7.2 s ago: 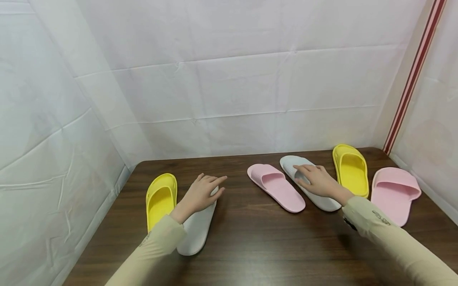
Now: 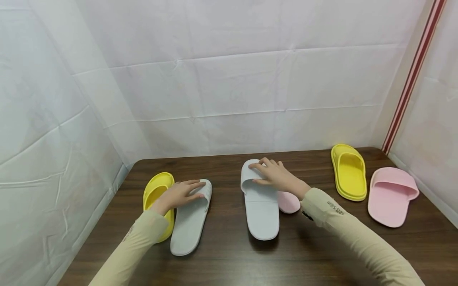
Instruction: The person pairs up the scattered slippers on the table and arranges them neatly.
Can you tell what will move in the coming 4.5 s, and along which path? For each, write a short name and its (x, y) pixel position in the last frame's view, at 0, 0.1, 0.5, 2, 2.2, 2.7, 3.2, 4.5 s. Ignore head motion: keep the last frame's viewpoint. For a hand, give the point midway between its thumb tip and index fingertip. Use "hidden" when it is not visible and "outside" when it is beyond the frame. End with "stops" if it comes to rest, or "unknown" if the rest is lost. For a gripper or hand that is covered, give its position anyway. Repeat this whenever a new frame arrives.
light grey slipper: (191, 217) (191, 217) (191, 216) (191, 217) (191, 217) (191, 217) (191, 217) (190, 203)
light grey slipper: (260, 199) (259, 201) (252, 203) (237, 211) (237, 211) (237, 211) (233, 211) (222, 198)
left hand: (202, 187) (201, 187) (200, 187) (200, 187) (198, 187) (196, 198) (197, 200) (197, 186)
right hand: (246, 173) (244, 174) (237, 177) (225, 186) (229, 188) (240, 205) (238, 207) (225, 195)

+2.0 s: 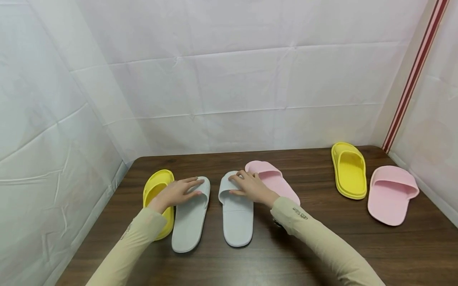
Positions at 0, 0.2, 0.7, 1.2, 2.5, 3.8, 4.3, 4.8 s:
light grey slipper: (191, 214) (191, 214) (191, 215) (191, 215) (190, 201) (190, 193) stops
light grey slipper: (237, 209) (237, 209) (237, 209) (233, 209) (222, 196) (222, 191) stops
left hand: (199, 185) (198, 185) (196, 196) (197, 198) (197, 184) (197, 177) (195, 193) (194, 206)
right hand: (225, 184) (229, 186) (240, 203) (238, 205) (225, 193) (225, 188) (221, 200) (217, 212)

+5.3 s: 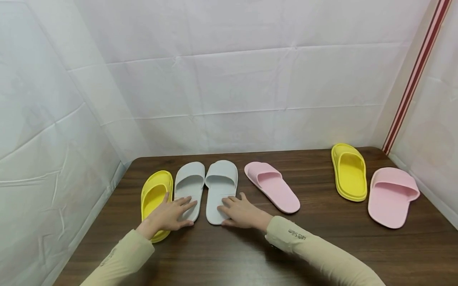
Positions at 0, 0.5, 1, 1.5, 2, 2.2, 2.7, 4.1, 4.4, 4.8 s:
light grey slipper: (221, 192) (220, 189) (219, 186) (219, 183) stops
right hand: (216, 212) (216, 208) (215, 204) (215, 201) (215, 200) (215, 200) (219, 201) (239, 189) (245, 184) (259, 178)

